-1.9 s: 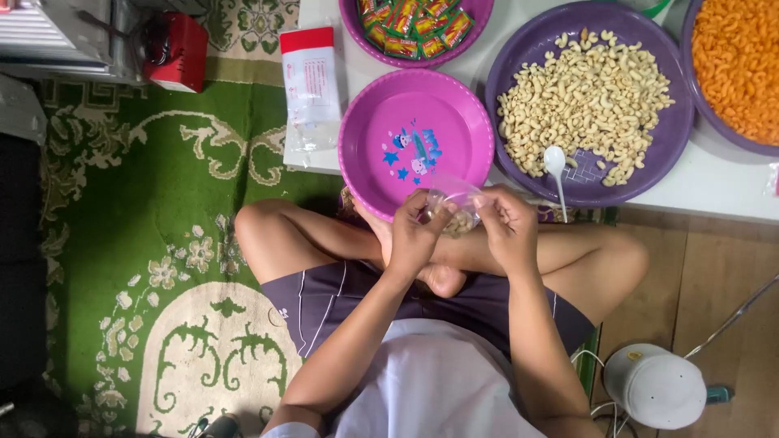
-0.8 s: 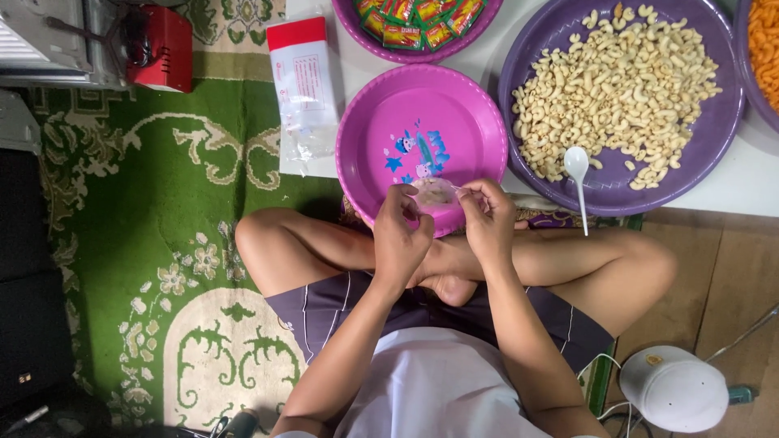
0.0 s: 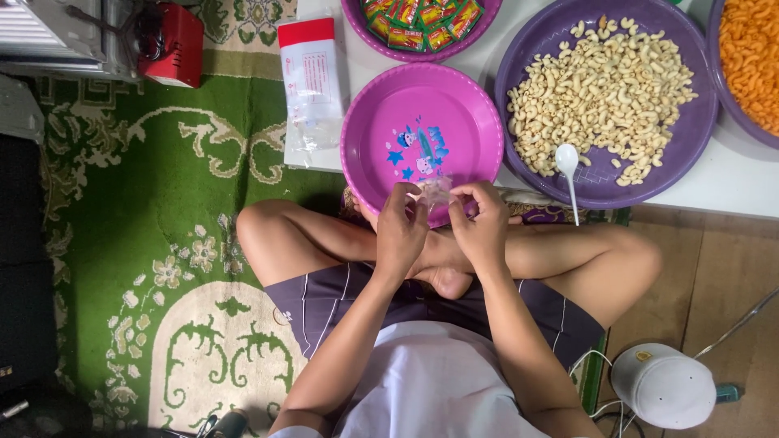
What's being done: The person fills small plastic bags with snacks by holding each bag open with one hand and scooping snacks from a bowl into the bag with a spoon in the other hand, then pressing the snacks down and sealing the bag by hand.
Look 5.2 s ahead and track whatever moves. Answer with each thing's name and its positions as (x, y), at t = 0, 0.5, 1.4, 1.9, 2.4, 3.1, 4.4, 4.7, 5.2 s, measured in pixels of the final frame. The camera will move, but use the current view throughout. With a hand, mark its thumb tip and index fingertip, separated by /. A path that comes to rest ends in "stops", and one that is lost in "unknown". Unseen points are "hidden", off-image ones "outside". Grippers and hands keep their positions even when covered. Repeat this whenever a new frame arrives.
white plastic spoon: (570, 175) (570, 175) (570, 175) (570, 175) (565, 178) (569, 170) (572, 175) (527, 193) (513, 204)
left hand: (423, 205)/(420, 192) (430, 228)/(429, 204) (432, 216)/(417, 188) (426, 205)/(420, 197) (427, 203)/(426, 197) (417, 199)/(417, 198) stops
right hand: (454, 200)/(451, 194) (458, 198)/(455, 190) (456, 203)/(447, 193) (498, 188)/(507, 173) (560, 210)/(585, 207) (587, 180)/(585, 170) (606, 189)/(599, 180) (570, 199)/(558, 190) (548, 226)/(536, 212)

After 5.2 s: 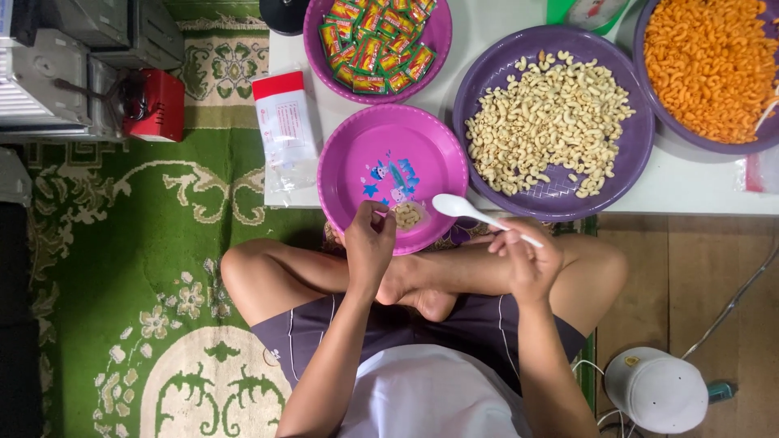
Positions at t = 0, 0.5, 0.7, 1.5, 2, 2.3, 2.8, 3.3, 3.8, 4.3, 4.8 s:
white plastic spoon: (476, 215) (571, 196) (573, 192) (563, 190) (553, 186) (543, 184) (519, 195) (447, 215) (427, 219) (432, 218) (540, 194)
right hand: (510, 232)/(498, 220) (594, 207)/(588, 199) (595, 206)/(592, 196) (588, 203)/(582, 193) (578, 200)/(574, 190) (568, 196)/(563, 186) (555, 205)/(548, 198) (477, 217)/(467, 213) (438, 230)/(427, 222) (447, 232)/(436, 219) (533, 213)/(538, 195)

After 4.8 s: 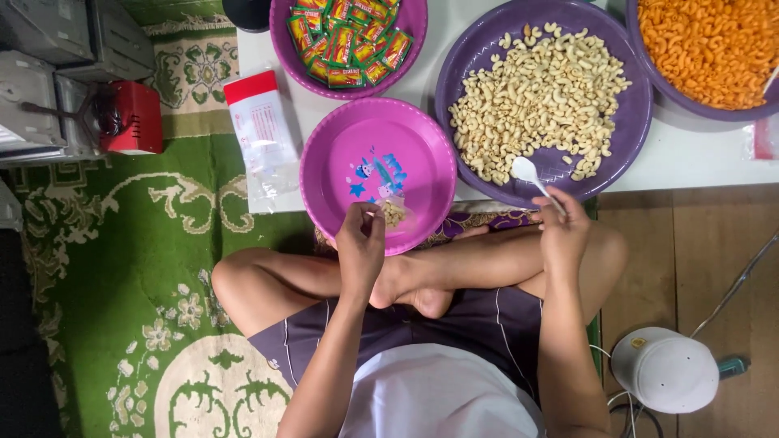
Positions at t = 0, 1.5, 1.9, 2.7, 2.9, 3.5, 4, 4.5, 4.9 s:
small clear plastic bag of cashews: (393, 213) (394, 253) (403, 250) (409, 272) (411, 252) (412, 246) (416, 249) (414, 243) (413, 237)
left hand: (385, 217)/(385, 213) (405, 255)/(391, 251) (372, 251)/(367, 250) (398, 260)/(388, 245) (373, 246)/(374, 242) (408, 258)/(406, 248) (409, 254)/(406, 248) (410, 249)/(405, 249) (403, 250)/(404, 235)
right hand: (528, 202)/(533, 182) (403, 284)/(411, 228) (412, 269)/(418, 241) (416, 284)/(418, 256) (421, 275)/(427, 247) (422, 241)/(421, 238) (467, 220)/(460, 219) (430, 241)/(433, 237) (429, 215)/(427, 220)

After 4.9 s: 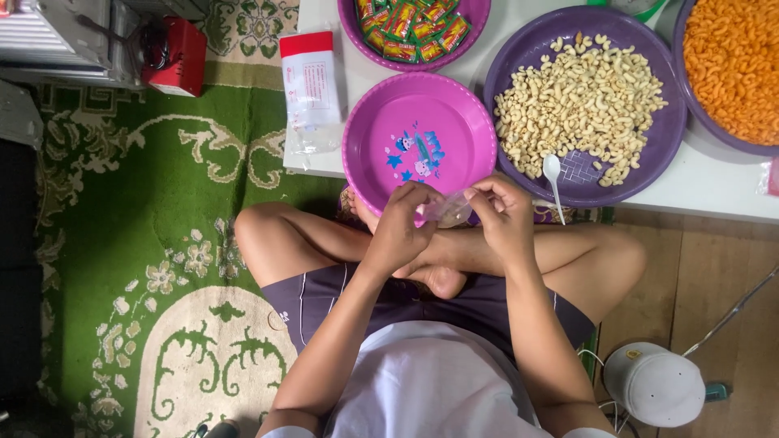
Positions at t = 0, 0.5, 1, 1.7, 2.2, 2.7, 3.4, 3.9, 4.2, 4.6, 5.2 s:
small clear plastic bag of cashews: (449, 209) (439, 198) stops
white plastic spoon: (554, 181) (554, 181) (554, 181) (561, 182) (563, 172) (553, 178) (455, 203) (462, 200) (460, 202) (454, 203) (585, 190)
left hand: (437, 222)/(442, 205) (427, 216)/(436, 197) (427, 211)/(419, 201) (424, 200)/(420, 193) (422, 198)/(421, 196) stops
right hand: (467, 191)/(464, 196) (451, 191)/(451, 189) (451, 190)/(447, 184) (568, 207)/(571, 203) (584, 188)/(581, 179) (587, 191)/(580, 185) (460, 212)/(449, 206) (474, 213)/(463, 207) (467, 212)/(456, 208) (458, 209)/(451, 206) (605, 204)/(600, 195)

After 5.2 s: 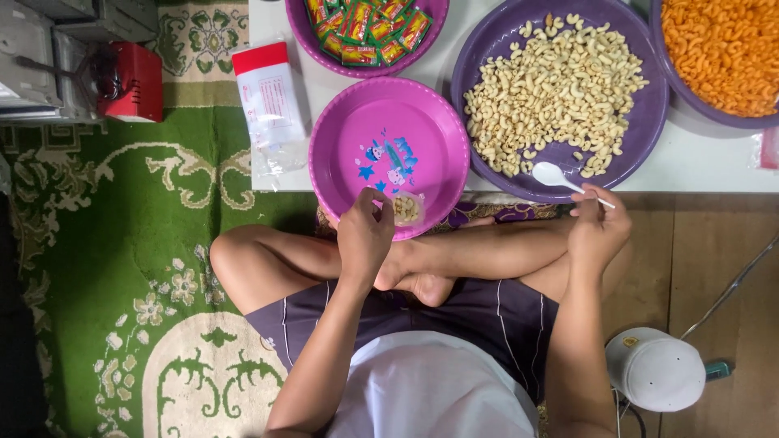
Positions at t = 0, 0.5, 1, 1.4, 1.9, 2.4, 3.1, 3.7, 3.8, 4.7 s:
white plastic spoon: (566, 183) (551, 179) (550, 179) (450, 210) (425, 220) (541, 183) (545, 173) (460, 207) (439, 212) (434, 215)
right hand: (589, 195)/(583, 186) (577, 189)/(571, 181) (584, 188)/(575, 181) (485, 214)/(472, 206) (434, 225)/(422, 221) (566, 199)/(559, 189) (570, 186)/(563, 177) (496, 213)/(484, 203) (467, 218)/(457, 213) (454, 223)/(442, 220)

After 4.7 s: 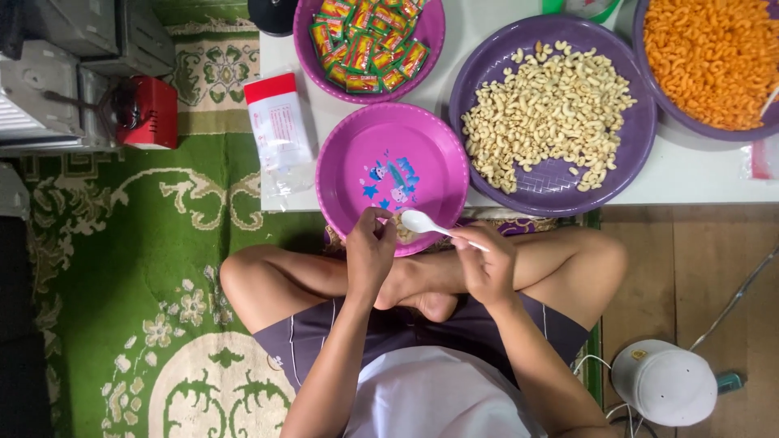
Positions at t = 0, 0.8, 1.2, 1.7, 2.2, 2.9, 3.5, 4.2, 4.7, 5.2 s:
small clear plastic bag of cashews: (405, 231) (404, 224) (404, 222) (404, 221) (401, 224) (402, 227) (401, 226) (415, 245) (398, 254) (416, 262)
white plastic spoon: (437, 229) (538, 184) (546, 186) (521, 198) (437, 227) (418, 225) (516, 208) (540, 184) stops
left hand: (390, 227)/(392, 221) (388, 222)/(389, 217) (387, 220)/(389, 213) (386, 218)/(388, 214) (387, 223)/(389, 216) (387, 227)/(389, 220) (384, 229)/(389, 221) (400, 239)/(407, 229) (387, 274)/(364, 228) (432, 274)/(418, 240)
right hand: (456, 236)/(445, 233) (556, 196)/(552, 186) (570, 200)/(564, 191) (555, 206)/(547, 197) (457, 229)/(444, 223) (437, 232)/(425, 228) (542, 227)/(534, 218) (477, 240)/(492, 201) (422, 254)/(410, 257) (446, 251)/(439, 252)

